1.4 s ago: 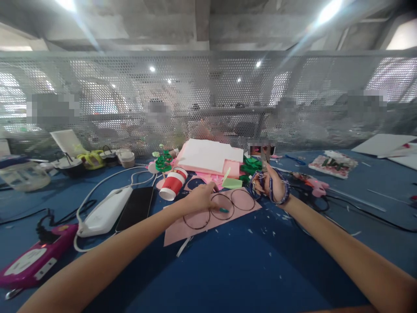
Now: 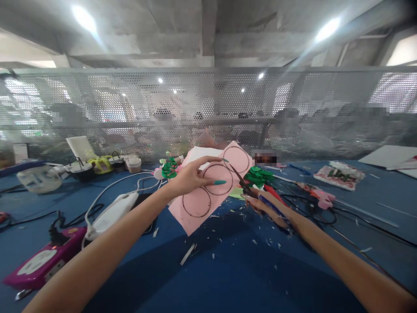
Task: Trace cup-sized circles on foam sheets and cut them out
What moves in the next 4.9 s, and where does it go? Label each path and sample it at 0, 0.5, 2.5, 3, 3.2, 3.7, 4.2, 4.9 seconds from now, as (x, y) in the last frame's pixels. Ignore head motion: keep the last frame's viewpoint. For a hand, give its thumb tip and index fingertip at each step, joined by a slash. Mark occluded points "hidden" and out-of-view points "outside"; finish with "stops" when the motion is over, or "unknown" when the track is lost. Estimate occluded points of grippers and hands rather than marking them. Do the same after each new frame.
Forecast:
pink foam strip with traced circles: (207, 190) (199, 201) stops
large blue-handled scissors: (255, 194) hidden hidden (253, 206) stops
left hand: (217, 181)/(222, 159) (214, 190)/(224, 170) (216, 194)/(225, 162) (216, 194)/(225, 162) (215, 194)/(225, 161) stops

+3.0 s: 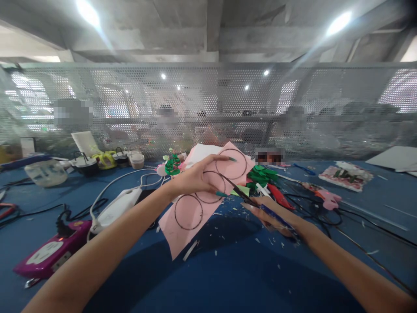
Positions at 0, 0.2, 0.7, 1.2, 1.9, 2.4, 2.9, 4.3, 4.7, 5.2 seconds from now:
right hand: (243, 206)/(246, 213) (245, 206)/(243, 212) (245, 209)/(251, 215) (245, 208)/(250, 212) (244, 208)/(252, 215) (243, 207)/(255, 216) (244, 206)/(258, 216) (246, 204)/(258, 217) (242, 205)/(255, 215) (242, 205)/(250, 216)

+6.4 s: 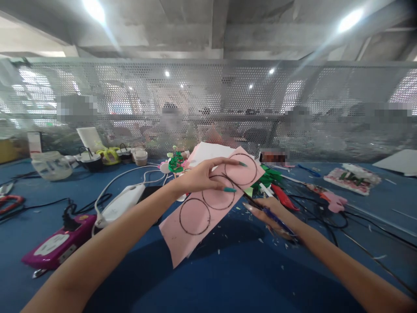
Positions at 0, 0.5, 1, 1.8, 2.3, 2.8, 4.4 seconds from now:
pink foam strip with traced circles: (207, 203) (208, 206) (210, 208) (209, 207) (199, 199) (205, 208) (214, 212)
left hand: (229, 189)/(241, 164) (230, 193)/(243, 168) (231, 195)/(243, 172) (232, 197)/(241, 177) (228, 188)/(238, 163) (230, 193)/(241, 174) (235, 194)/(236, 192)

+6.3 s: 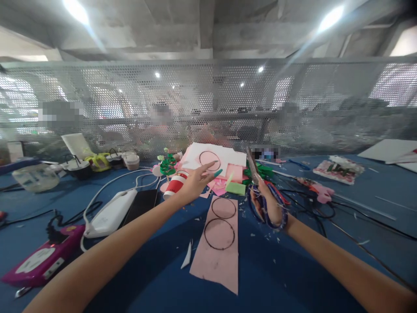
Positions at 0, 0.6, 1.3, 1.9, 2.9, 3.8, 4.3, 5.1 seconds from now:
small pink foam piece with one circle: (209, 163) (215, 183) stops
left hand: (216, 174)/(216, 163) (220, 191)/(216, 181) (222, 195)/(218, 183) (222, 195)/(217, 181) (223, 198)/(218, 178) (220, 194)/(214, 176) stops
right hand: (258, 179)/(253, 198) (253, 188)/(258, 189) (245, 198)/(251, 203) (249, 195)/(259, 207) (249, 195)/(260, 205) (242, 194)/(253, 201) (246, 195)/(258, 203) (247, 198)/(259, 205)

